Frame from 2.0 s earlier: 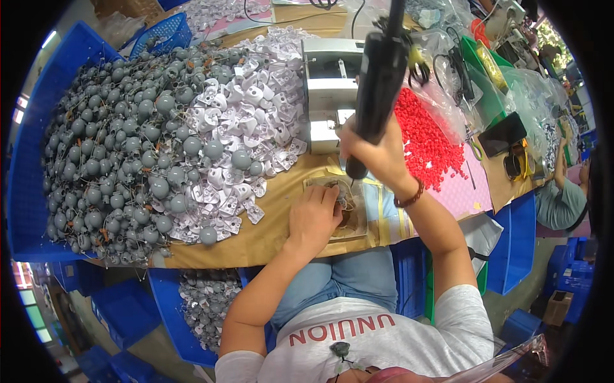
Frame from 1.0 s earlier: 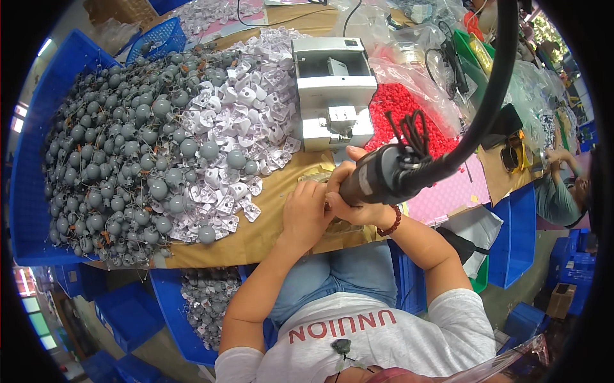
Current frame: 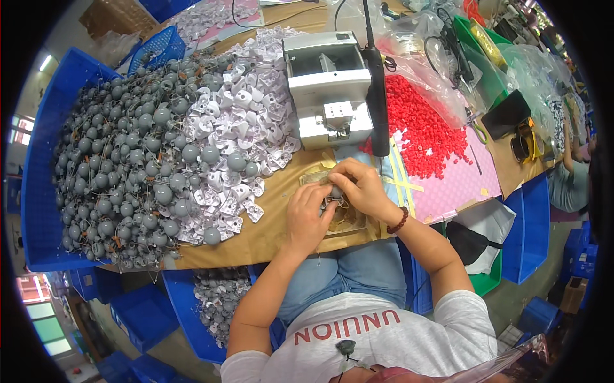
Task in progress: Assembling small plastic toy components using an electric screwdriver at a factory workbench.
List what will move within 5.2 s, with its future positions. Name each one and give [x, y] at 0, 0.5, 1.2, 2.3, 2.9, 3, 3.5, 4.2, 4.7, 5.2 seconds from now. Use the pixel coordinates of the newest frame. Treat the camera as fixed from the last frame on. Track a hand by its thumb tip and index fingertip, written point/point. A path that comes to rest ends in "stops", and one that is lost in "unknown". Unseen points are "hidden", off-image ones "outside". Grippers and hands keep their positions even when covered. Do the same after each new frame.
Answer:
grey ball part with string: [210, 154] [210, 154] [210, 154] [210, 154] [227, 157] [207, 151] [244, 211] [298, 225] [320, 236] [319, 231]
left hand: [333, 206]/[328, 191] [332, 204]/[327, 190] [258, 295]/[258, 281] [333, 207]/[333, 187] [225, 165]/[221, 143] [214, 161]/[202, 136] [262, 232]/[237, 186] [310, 238]/[295, 208] [324, 239]/[316, 223] [328, 235]/[318, 218]
right hand: [333, 177]/[333, 175] [326, 156]/[328, 161] [403, 155]/[400, 151] [352, 201]/[351, 196] [363, 190]/[361, 181] [391, 164]/[390, 157] [396, 149]/[397, 145] [359, 245]/[340, 222] [344, 213]/[337, 207] [345, 207]/[332, 200]

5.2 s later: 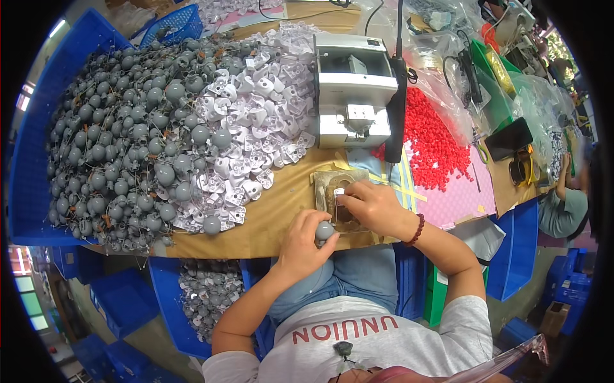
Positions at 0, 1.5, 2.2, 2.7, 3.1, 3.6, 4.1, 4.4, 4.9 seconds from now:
black electric screwdriver: [396, 108] [396, 108] [396, 108] [415, 101] [413, 63] [392, 118] [452, 26] [464, 71] [379, 64]
grey ball part with string: [324, 231] [360, 187] [348, 183] stops
left hand: [333, 235]/[326, 217] [331, 218]/[341, 200] [340, 202]/[341, 185] stops
right hand: [353, 209]/[341, 200] [360, 195]/[357, 170] [353, 190]/[353, 163] [402, 108]/[420, 91] [372, 66]/[390, 34] [348, 142]/[360, 115] [396, 15]/[421, 1] [397, 61]/[419, 42] [347, 74]/[358, 67]

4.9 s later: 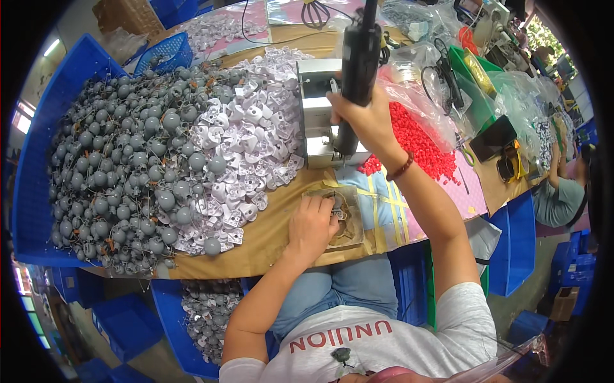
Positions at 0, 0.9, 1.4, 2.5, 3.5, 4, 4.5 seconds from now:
black electric screwdriver: [357, 86] [373, 163] [367, 189] [378, 126] stops
left hand: [332, 220]/[330, 204] [332, 220]/[330, 206] [331, 221]/[327, 206] [332, 222]/[330, 205] [264, 325]/[269, 307] [290, 184]/[289, 172] [336, 221]/[335, 204]
right hand: [327, 100]/[338, 91] [334, 197]/[339, 160] [331, 210]/[335, 185] [330, 186]/[328, 180] [394, 182]/[393, 177] [399, 173]/[399, 170] [403, 170]/[401, 168]

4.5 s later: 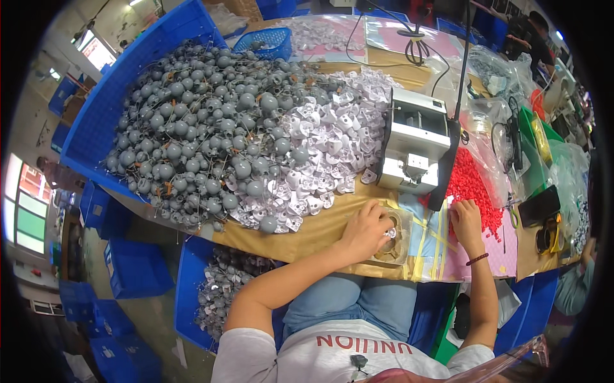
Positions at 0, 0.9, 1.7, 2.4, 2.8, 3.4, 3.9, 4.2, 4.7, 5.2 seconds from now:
small red plastic piece: hidden [442, 211] [386, 231] [387, 230] [387, 230] [387, 230] hidden hidden hidden hidden
grey ball part with string: hidden hidden [310, 139] [377, 197] [362, 214] [355, 236] [367, 245] [366, 245] [367, 246] [365, 250]
left hand: [386, 238]/[391, 222] [307, 74]/[308, 74] [316, 141]/[317, 129] [377, 207]/[400, 199] [370, 229]/[376, 222] [358, 246]/[364, 240] [370, 257]/[373, 254] [369, 256]/[372, 253] [369, 258]/[372, 254] [374, 253]/[373, 246]
right hand: [455, 212]/[455, 210] [443, 217]/[441, 212] [386, 242]/[388, 235] [390, 224]/[396, 196] [403, 237]/[390, 226] [392, 244]/[389, 237] [394, 240]/[390, 231] stops

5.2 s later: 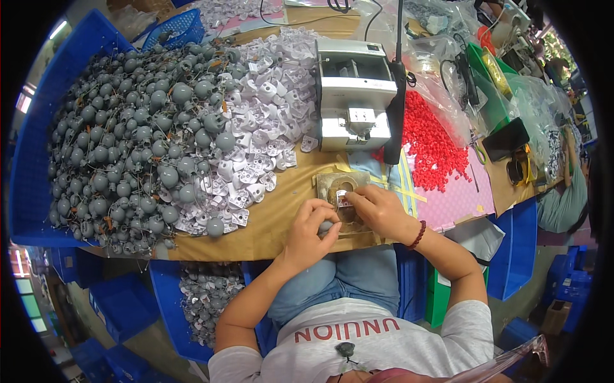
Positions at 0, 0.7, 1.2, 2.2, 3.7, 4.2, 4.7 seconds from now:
black electric screwdriver: [394, 112] [394, 112] [394, 112] [394, 112] [445, 98] [374, 76] [387, 139]
grey ball part with string: [325, 228] [315, 192] hidden [368, 188] [346, 187] [347, 188] hidden
left hand: [337, 228]/[333, 222] [326, 193]/[323, 182] [332, 217]/[341, 200] [333, 217]/[340, 204] [343, 207]/[344, 188] stops
right hand: [358, 209]/[349, 198] [358, 213]/[346, 200] [373, 206]/[363, 193] [367, 197]/[361, 184] [403, 96]/[426, 65] [347, 91]/[358, 77] [352, 162]/[365, 116]

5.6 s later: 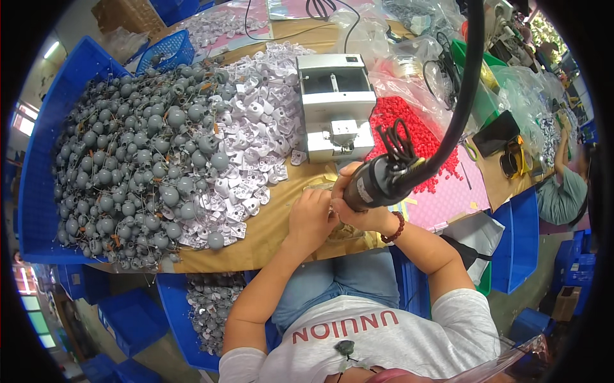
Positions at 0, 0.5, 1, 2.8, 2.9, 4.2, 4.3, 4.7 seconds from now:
black electric screwdriver: [372, 184] [347, 200] [388, 131] [381, 125] stops
white plastic shell: hidden hidden hidden [259, 219] [259, 219] [333, 209] stops
left hand: [334, 212]/[329, 199] [329, 214]/[330, 193] [330, 215]/[326, 196] [252, 226]/[247, 215] [264, 228]/[260, 217] [221, 143]/[213, 135] [217, 139]/[209, 134] [195, 126]/[193, 128]
right hand: [328, 206]/[333, 188] [320, 228]/[317, 188] [380, 147]/[389, 129] [406, 188]/[405, 186] [407, 183]/[407, 182] [342, 218]/[338, 210] [344, 214]/[341, 205] [346, 207]/[343, 200]

